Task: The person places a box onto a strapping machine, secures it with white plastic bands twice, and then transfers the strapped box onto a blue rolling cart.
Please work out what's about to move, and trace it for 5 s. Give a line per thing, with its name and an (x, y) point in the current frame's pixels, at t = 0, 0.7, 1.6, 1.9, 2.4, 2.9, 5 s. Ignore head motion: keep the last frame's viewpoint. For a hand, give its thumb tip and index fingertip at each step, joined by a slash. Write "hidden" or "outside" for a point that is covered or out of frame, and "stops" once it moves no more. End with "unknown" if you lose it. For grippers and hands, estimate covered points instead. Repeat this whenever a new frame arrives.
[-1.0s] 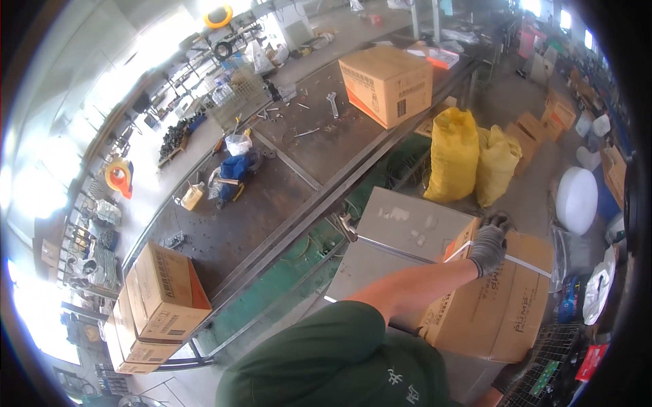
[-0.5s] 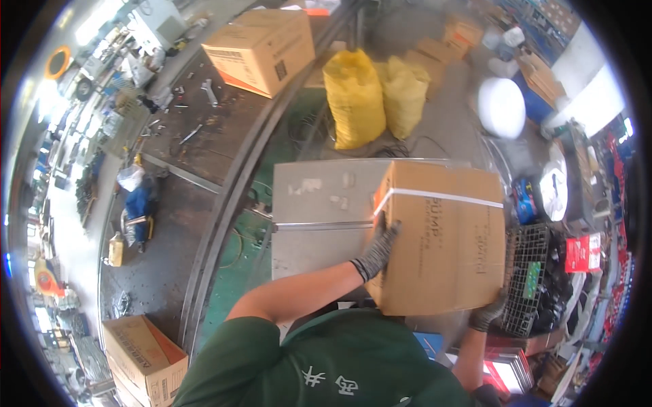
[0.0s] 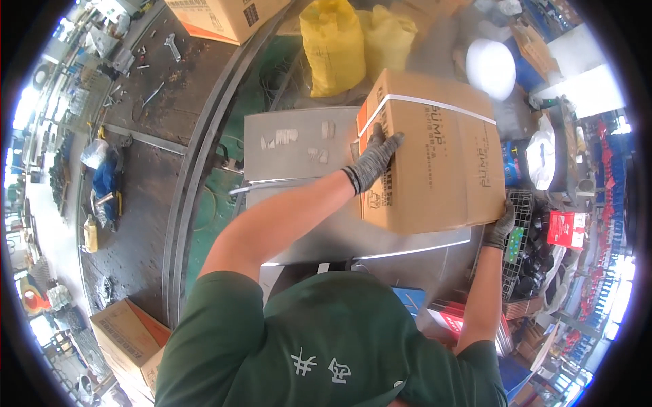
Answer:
cardboard box with white band: (433, 153) (432, 148) (427, 113) (417, 115) (401, 112) hidden hidden
loose white plastic strapping band: (285, 183) (285, 183) (285, 183) (285, 183) (284, 169) (203, 126) hidden
left hand: (400, 134)/(380, 127) (370, 226)/(363, 189) (364, 193)/(354, 167) (363, 191)/(355, 167) (249, 181)/(245, 187) (262, 140)/(256, 129) outside
right hand: (507, 203)/(502, 197) (508, 200)/(501, 187) (493, 150)/(493, 146) (497, 156)/(494, 154) (438, 135)/(443, 112) unknown

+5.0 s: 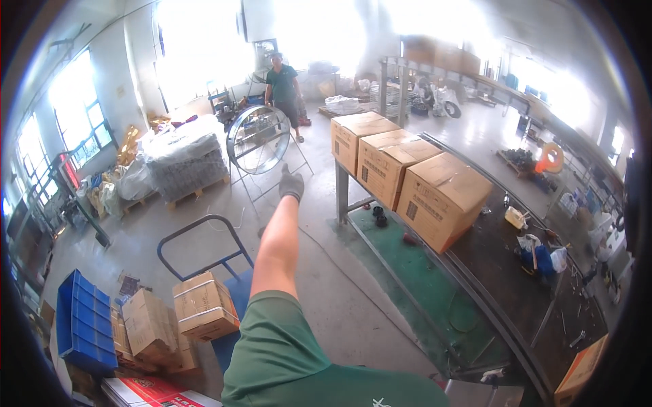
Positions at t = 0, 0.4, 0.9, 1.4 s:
left hand: (297, 175)/(285, 166) (279, 153)/(267, 146) (313, 343)/(313, 340) (312, 285)/(308, 285)
right hand: outside (508, 357)/(514, 354) (478, 322)/(483, 319) (443, 323)/(445, 320)

